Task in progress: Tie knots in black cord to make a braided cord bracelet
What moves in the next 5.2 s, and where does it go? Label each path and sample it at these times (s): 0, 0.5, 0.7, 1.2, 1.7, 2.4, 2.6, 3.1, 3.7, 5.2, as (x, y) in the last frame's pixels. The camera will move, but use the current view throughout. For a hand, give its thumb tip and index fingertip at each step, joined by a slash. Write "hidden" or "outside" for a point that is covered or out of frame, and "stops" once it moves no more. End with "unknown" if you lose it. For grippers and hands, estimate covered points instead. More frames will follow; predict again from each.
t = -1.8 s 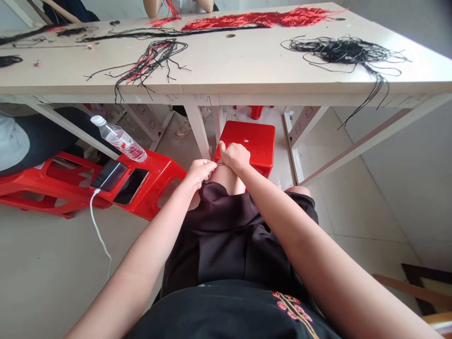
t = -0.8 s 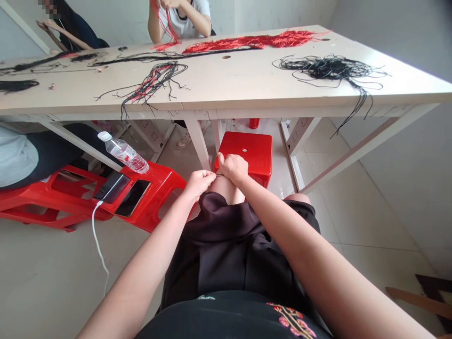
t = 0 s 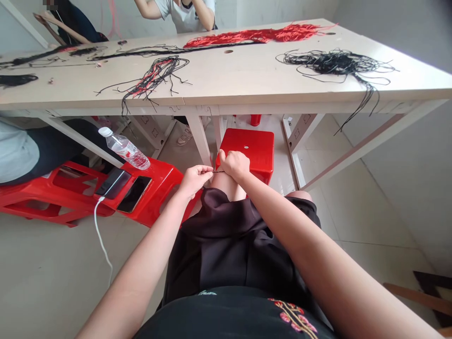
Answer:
left hand: (213, 173)/(213, 170) (210, 171)/(208, 169) (210, 170)/(208, 170) (209, 174)/(207, 168) (207, 176)/(208, 174) (202, 173)/(204, 173) (198, 175)/(203, 172) (203, 179)/(204, 174) (202, 173)/(203, 177) (201, 173)/(202, 182)

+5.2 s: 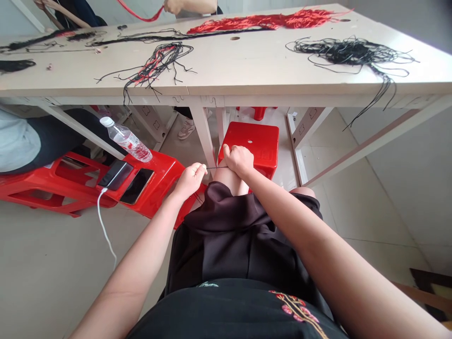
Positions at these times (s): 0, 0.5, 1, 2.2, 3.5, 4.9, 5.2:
black cord strands: (215, 168) (221, 167) (227, 166) (233, 182) (239, 177) (226, 184) (227, 189)
left hand: (205, 166)/(205, 175) (222, 171)/(219, 165) (227, 168)/(226, 174) (229, 183)/(228, 187) (224, 181)/(224, 184) (224, 185)/(222, 188) (221, 192)/(220, 194)
right hand: (225, 145)/(229, 157) (225, 145)/(229, 157) (225, 144)/(227, 157) (236, 185)/(233, 184) (264, 172)/(264, 171) (230, 184)/(228, 186) (231, 182)/(230, 185)

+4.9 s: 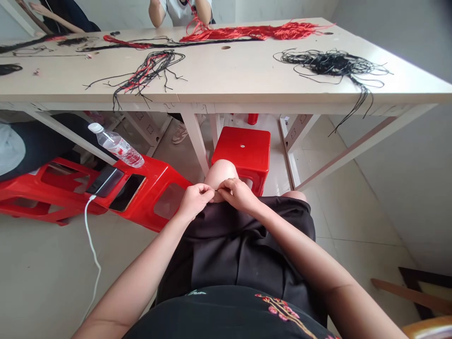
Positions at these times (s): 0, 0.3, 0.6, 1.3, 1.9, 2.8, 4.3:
black cord strands: (217, 190) (218, 196) (220, 192) (216, 196) (221, 199) stops
left hand: (214, 192)/(213, 194) (211, 198)/(211, 201) (211, 196)/(209, 200) (209, 199)/(208, 202) (207, 200)/(205, 203) stops
right hand: (221, 191)/(219, 193) (222, 189)/(221, 191) (228, 178)/(229, 178) (218, 205)/(218, 205) (223, 219)/(224, 211) (243, 208)/(242, 206) (234, 207)/(233, 208)

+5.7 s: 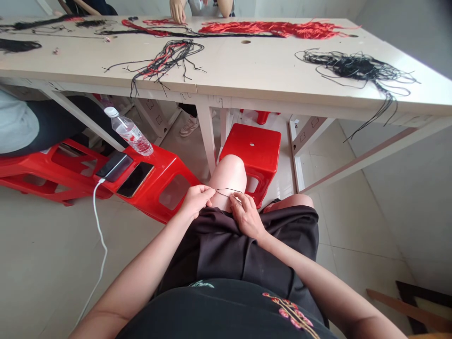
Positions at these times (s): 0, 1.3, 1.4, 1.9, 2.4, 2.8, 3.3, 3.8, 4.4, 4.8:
black cord strands: (226, 191) (222, 192) (222, 192) (222, 192) (221, 183) (222, 179) (223, 177) (224, 175) stops
left hand: (215, 191)/(213, 195) (218, 192)/(217, 195) (217, 192)/(217, 195) (217, 193)/(216, 195) (217, 183)/(216, 186) (217, 180)/(216, 183) (218, 178)/(217, 181) (220, 175)/(219, 178) stops

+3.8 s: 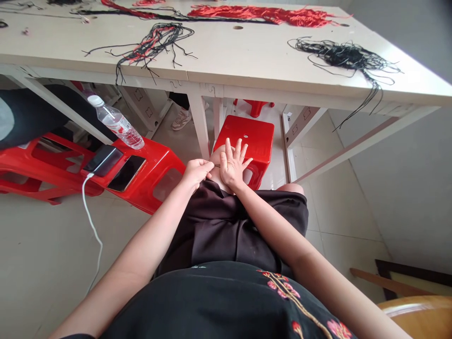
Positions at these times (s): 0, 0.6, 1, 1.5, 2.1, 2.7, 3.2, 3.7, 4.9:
black cord strands: (217, 166) (218, 165) (218, 163) (219, 161) (220, 158) (224, 161) (219, 156) (225, 168) (219, 171)
left hand: (213, 166)/(212, 169) (213, 166)/(212, 168) (213, 163)/(211, 166) (213, 160)/(210, 162) (213, 158)/(211, 160) (213, 157)/(211, 158) (216, 157)/(214, 160) (220, 167)/(218, 170) (219, 172)/(216, 175)

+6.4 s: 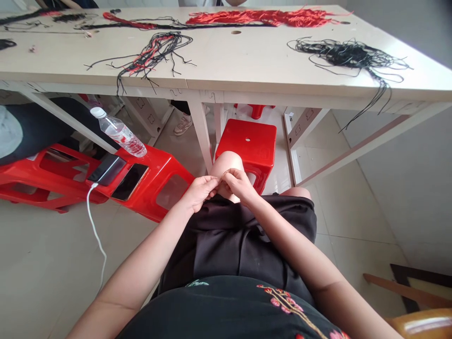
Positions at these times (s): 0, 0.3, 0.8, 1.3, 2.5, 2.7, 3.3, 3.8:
black cord strands: (221, 180) (219, 179) (220, 179) (220, 181) (228, 172) (233, 176) (228, 190) (228, 190)
left hand: (222, 180)/(219, 186) (219, 178)/(217, 181) (218, 179)/(217, 182) (221, 184)/(215, 181) (214, 168)/(205, 166) (222, 174)/(213, 170) (216, 192)/(208, 189) (217, 193)/(207, 189)

